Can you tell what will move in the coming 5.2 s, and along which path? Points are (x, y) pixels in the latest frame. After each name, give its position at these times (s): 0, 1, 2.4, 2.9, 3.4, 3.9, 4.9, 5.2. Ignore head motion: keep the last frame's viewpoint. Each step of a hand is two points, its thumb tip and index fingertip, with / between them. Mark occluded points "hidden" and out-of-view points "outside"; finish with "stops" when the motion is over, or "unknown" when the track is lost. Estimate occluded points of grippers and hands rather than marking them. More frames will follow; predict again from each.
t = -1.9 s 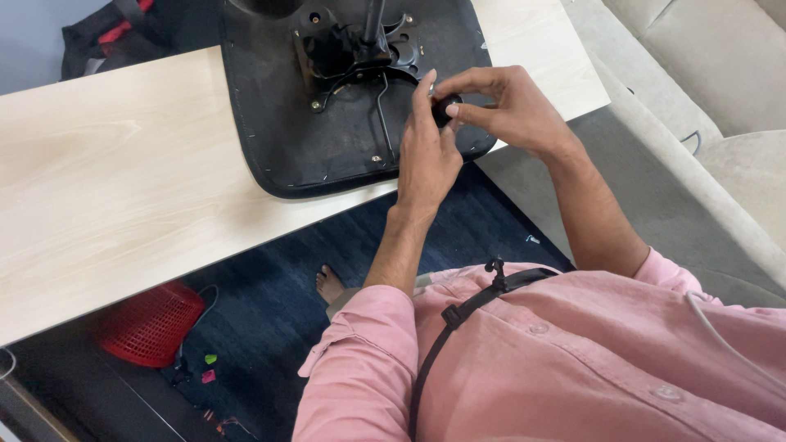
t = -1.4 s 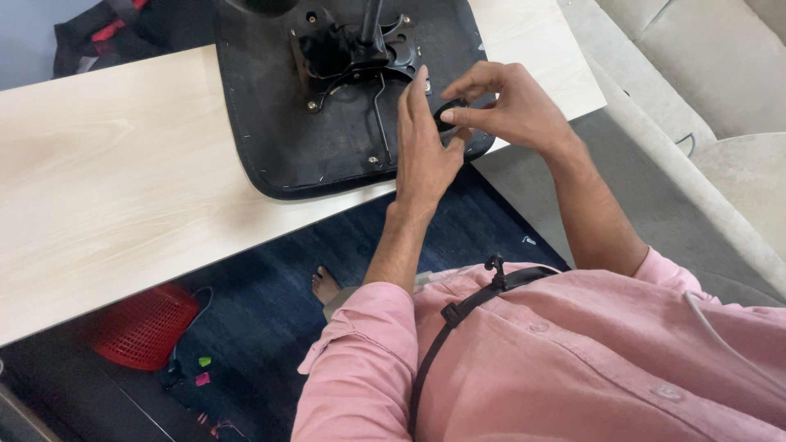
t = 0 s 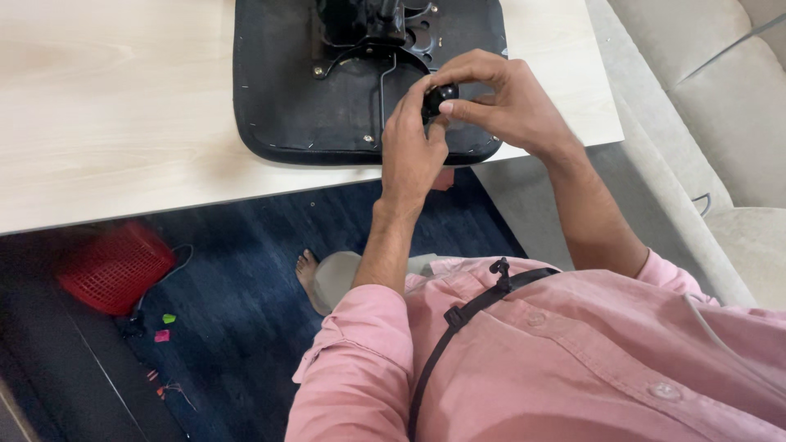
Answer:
black stubby screwdriver: (441, 98) (446, 114) (441, 96) (444, 94) (442, 98) (445, 91) (452, 98) (452, 96)
left hand: (443, 115)/(430, 74) (456, 129)/(424, 77) (444, 108)/(429, 60) (456, 115)/(430, 59) (452, 116)/(435, 63) (448, 108)/(431, 55) (464, 118)/(433, 56) (456, 114)/(437, 57)
right hand: (446, 108)/(435, 85) (438, 127)/(434, 101) (445, 110)/(432, 83) (446, 100)/(436, 79) (443, 111)/(441, 80) (447, 106)/(440, 78) (449, 104)/(446, 79) (451, 104)/(440, 79)

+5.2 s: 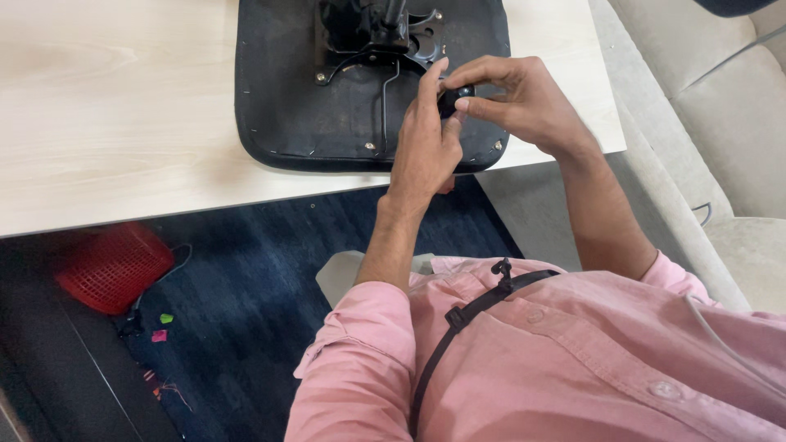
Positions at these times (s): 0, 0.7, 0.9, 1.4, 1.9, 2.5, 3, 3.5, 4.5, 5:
right hand: (454, 107)/(444, 82) (454, 105)/(443, 81) (451, 108)/(450, 82) (448, 113)/(441, 85) (453, 103)/(441, 81) (448, 96)/(450, 78) (446, 113)/(435, 83) (450, 107)/(441, 86) (448, 97)/(449, 85) (449, 92)/(458, 82)

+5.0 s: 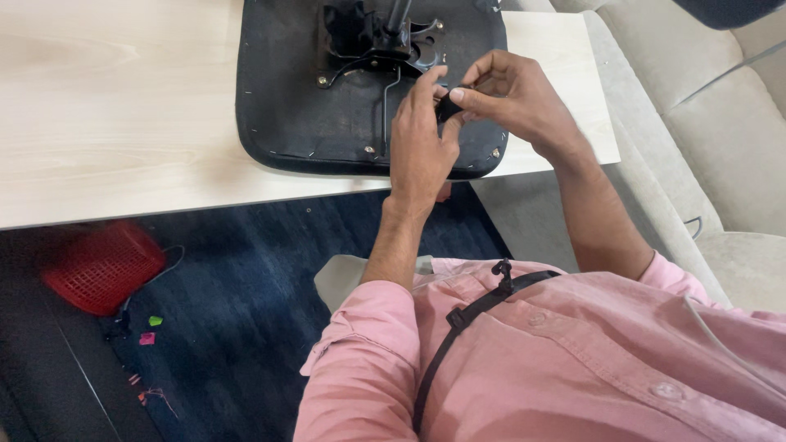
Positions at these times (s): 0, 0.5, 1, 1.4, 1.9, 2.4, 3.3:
right hand: (455, 95)/(464, 86) (456, 103)/(450, 83) (456, 105)/(448, 84) (456, 112)/(447, 88) (455, 107)/(445, 95) (455, 108)/(452, 95) (444, 111)/(454, 90)

